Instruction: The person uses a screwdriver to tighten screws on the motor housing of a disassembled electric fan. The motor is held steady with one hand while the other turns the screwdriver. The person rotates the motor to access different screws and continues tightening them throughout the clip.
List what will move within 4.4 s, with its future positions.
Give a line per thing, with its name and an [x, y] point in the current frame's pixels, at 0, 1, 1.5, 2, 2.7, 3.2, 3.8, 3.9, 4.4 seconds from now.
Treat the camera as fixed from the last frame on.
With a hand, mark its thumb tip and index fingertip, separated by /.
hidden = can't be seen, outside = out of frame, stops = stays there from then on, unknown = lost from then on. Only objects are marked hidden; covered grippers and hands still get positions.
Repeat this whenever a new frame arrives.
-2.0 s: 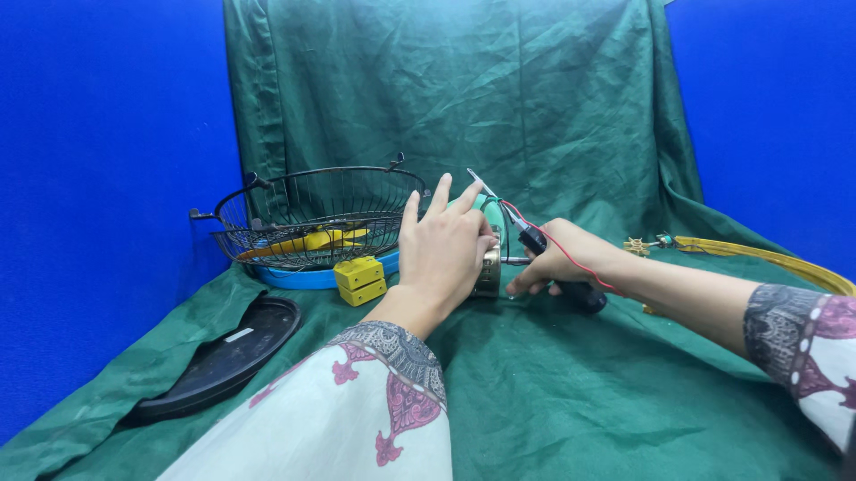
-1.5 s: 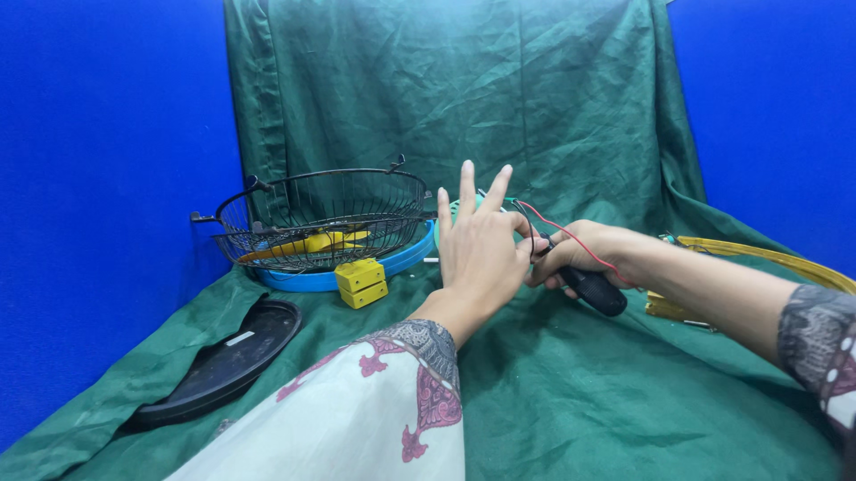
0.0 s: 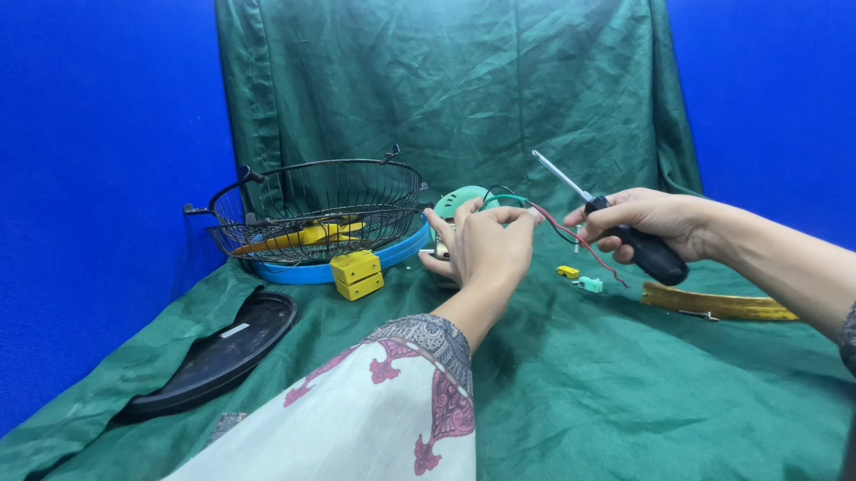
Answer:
black-handled screwdriver: [601, 211] [568, 253] [601, 247] [579, 227] [568, 240] [587, 234] [587, 233] [583, 232] [588, 208]
metal fan motor with wires: [461, 261] [474, 243] [477, 242] [480, 257] [486, 255] [506, 252] [507, 256] [506, 259] [495, 257]
left hand: [534, 217]/[532, 221] [511, 242]/[431, 210] [511, 244]/[434, 211] [510, 244]/[431, 220] [495, 261]/[460, 200] [501, 315]/[444, 195] [496, 232]/[461, 211] [527, 263]/[481, 219] [509, 270]/[481, 226]
right hand: [587, 231]/[571, 227] [566, 278]/[573, 260] [609, 279]/[610, 252] [542, 228]/[544, 249] [543, 249]/[540, 257] [559, 244]/[555, 249] [563, 255]/[559, 245] [561, 259]/[559, 246] [554, 221]/[585, 239]

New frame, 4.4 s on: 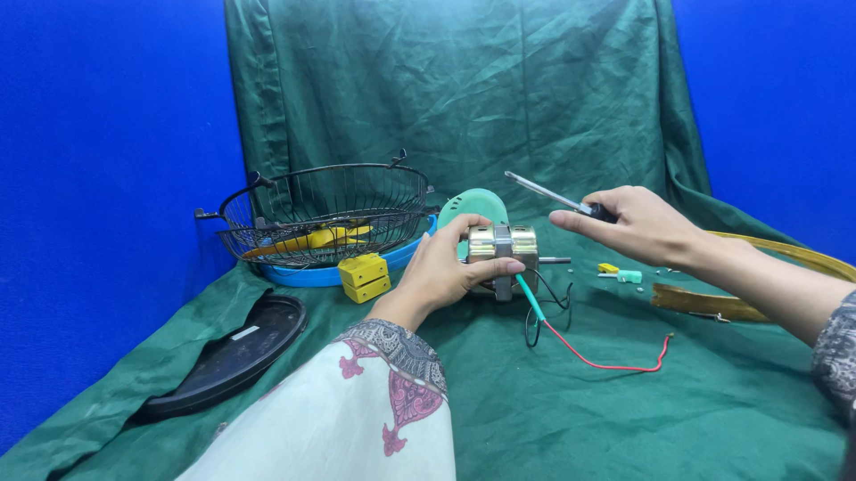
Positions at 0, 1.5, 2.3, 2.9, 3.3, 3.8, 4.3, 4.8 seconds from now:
black-handled screwdriver: [594, 211] [585, 219] [581, 232] [608, 233] [608, 241] [609, 242] [602, 225] [612, 239]
left hand: [515, 274]/[487, 230] [757, 266]/[735, 270] [534, 209]/[521, 212] [506, 218]/[499, 202] [513, 244]/[501, 229] [509, 253]/[492, 236] [501, 258]/[484, 242] [520, 262]/[488, 197]
right hand: [560, 225]/[591, 242] [570, 233]/[599, 222] [577, 253]/[562, 225] [602, 249]/[605, 236] [589, 254]/[605, 250] [606, 258]/[605, 231] [603, 247]/[591, 217] [615, 258]/[608, 242]

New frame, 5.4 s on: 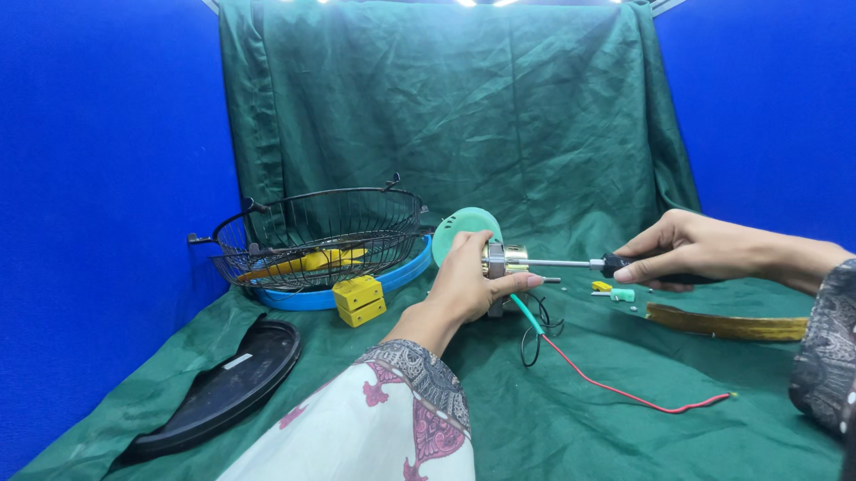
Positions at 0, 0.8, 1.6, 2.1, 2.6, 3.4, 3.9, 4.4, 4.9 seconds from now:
black-handled screwdriver: [613, 265] [607, 263] [602, 246] [594, 226] [594, 228] [583, 238] stops
left hand: [537, 287]/[489, 234] [541, 287]/[496, 227] [533, 263]/[511, 237] [525, 269]/[508, 241] [531, 278]/[514, 239] [474, 270]/[483, 234] [469, 256]/[473, 232] stops
right hand: [619, 278]/[611, 280] [612, 282]/[596, 251] [641, 213]/[645, 235] [637, 188]/[650, 201] [639, 200]/[668, 196] [617, 225]/[661, 216] [618, 221]/[621, 220] [634, 208]/[641, 219] [639, 203]/[640, 220]

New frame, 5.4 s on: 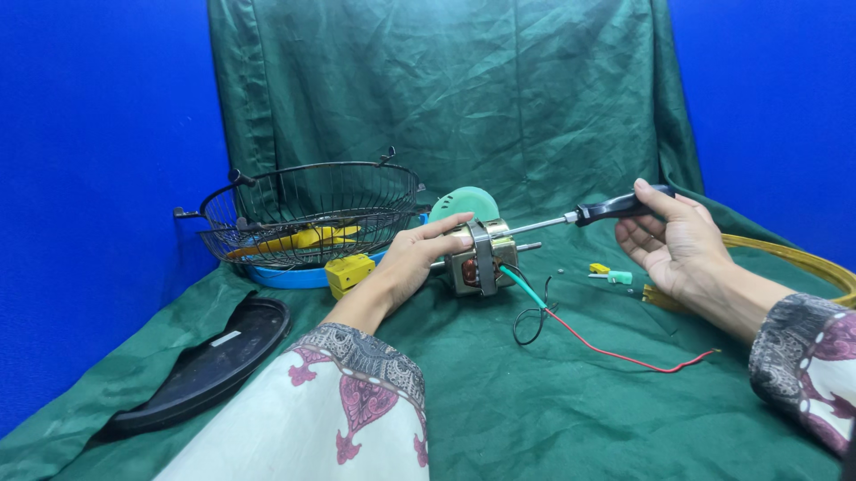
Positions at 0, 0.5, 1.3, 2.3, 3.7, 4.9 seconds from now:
left hand: [464, 242]/[471, 216] [462, 244]/[463, 234] [460, 246]/[462, 237] [461, 244]/[461, 235] [475, 243]/[474, 236] [481, 240]/[479, 234]
right hand: [639, 179]/[646, 190] [646, 186]/[643, 197] [670, 174]/[662, 193] [634, 198]/[653, 186] [653, 196]/[650, 207] [636, 195]/[665, 199]

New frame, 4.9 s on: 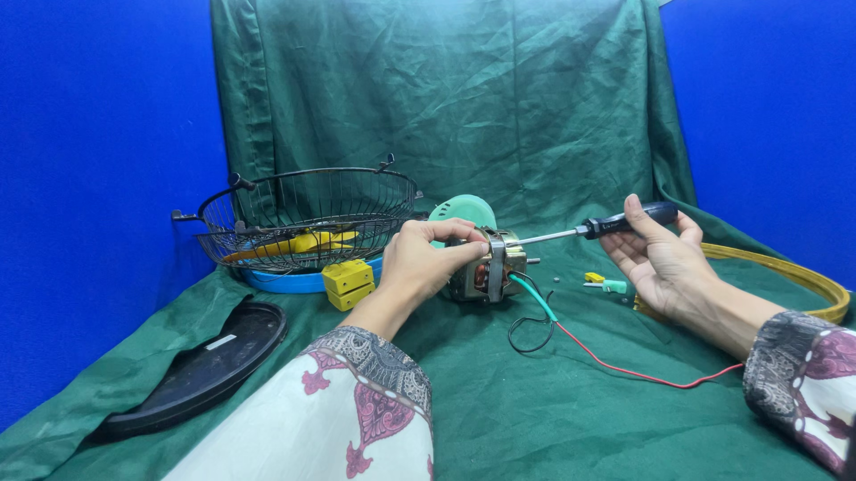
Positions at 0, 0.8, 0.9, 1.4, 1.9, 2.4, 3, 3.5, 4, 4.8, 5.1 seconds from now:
right hand: [633, 207]/[661, 212] [646, 202]/[649, 213] [647, 204]/[650, 210] [643, 210]/[641, 213] [647, 204]/[652, 212] [647, 211]/[651, 215] [671, 196]/[661, 213] [664, 195]/[653, 208] [653, 209]/[644, 213] [639, 194]/[659, 186] [637, 197]/[671, 185]

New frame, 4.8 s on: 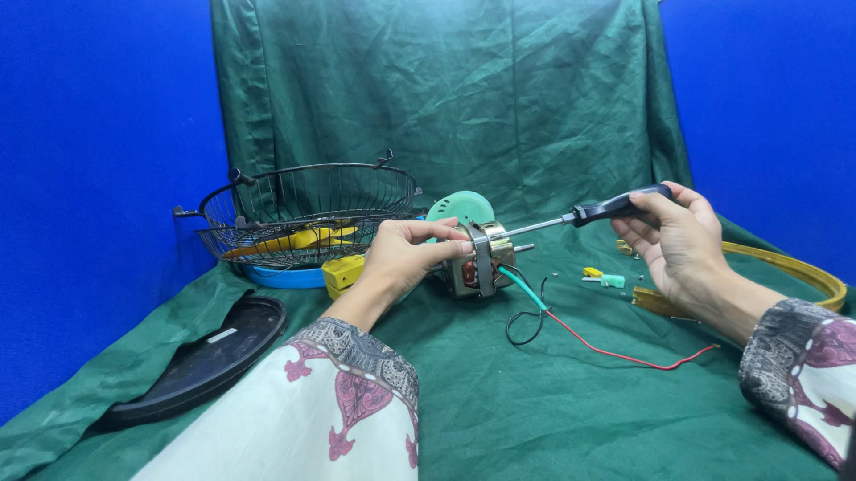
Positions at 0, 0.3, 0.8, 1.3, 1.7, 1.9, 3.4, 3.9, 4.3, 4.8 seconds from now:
right hand: [636, 188]/[657, 180] [635, 191]/[669, 179] [652, 189]/[665, 176] [637, 192]/[666, 184] [651, 184]/[677, 186] [649, 189]/[669, 178] [646, 189]/[647, 189] [664, 183]/[658, 192] [650, 189]/[651, 196] [656, 192]/[651, 207]

